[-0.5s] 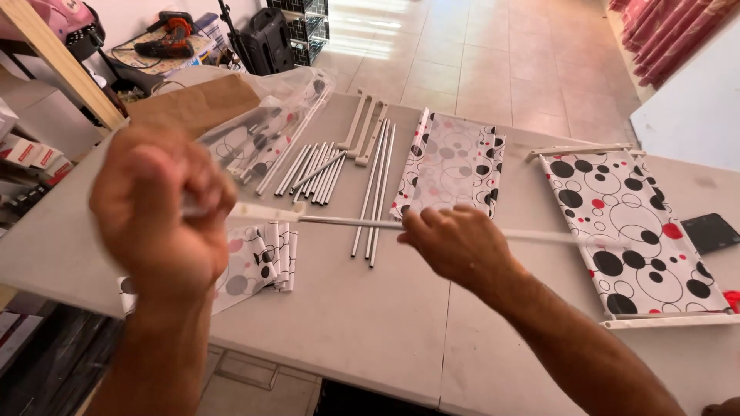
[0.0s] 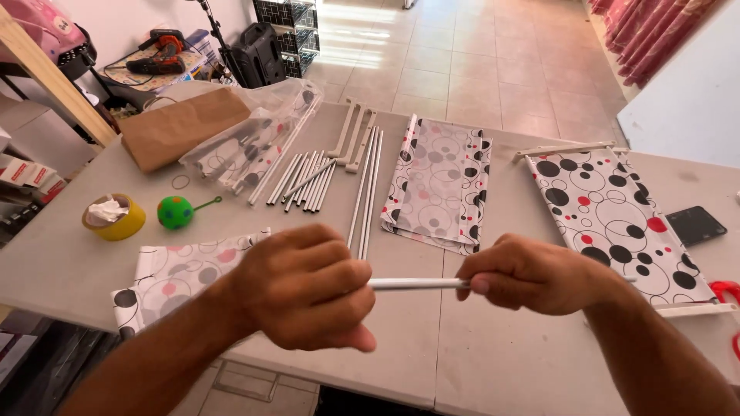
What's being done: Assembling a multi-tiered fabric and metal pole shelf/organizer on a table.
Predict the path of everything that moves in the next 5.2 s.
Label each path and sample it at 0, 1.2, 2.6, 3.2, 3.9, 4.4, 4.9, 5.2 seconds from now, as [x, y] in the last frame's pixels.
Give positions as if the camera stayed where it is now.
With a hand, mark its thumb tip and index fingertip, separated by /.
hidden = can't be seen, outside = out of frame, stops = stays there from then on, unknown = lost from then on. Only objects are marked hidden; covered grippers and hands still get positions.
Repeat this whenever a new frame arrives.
long silver metal pole: [491, 282] [498, 243] [512, 251] [447, 298] [387, 219] [377, 208] [383, 209] [383, 209]
white plastic side bracket: hidden [391, 233] [368, 234] [354, 289] [286, 358] [292, 352] [297, 354] [346, 324]
left hand: [375, 351]/[357, 300] [420, 227]/[396, 237] [404, 228]/[377, 221] [384, 293]/[365, 274] [300, 278]/[299, 304] [302, 278]/[301, 302] [303, 280]/[303, 300] [324, 249]/[319, 250]
right hand: [471, 285]/[462, 303] [414, 244]/[442, 250] [416, 244]/[445, 242] [408, 291]/[435, 311] [390, 252]/[387, 255] [382, 238]/[369, 240] [378, 256]/[365, 247] [359, 359]/[353, 344]

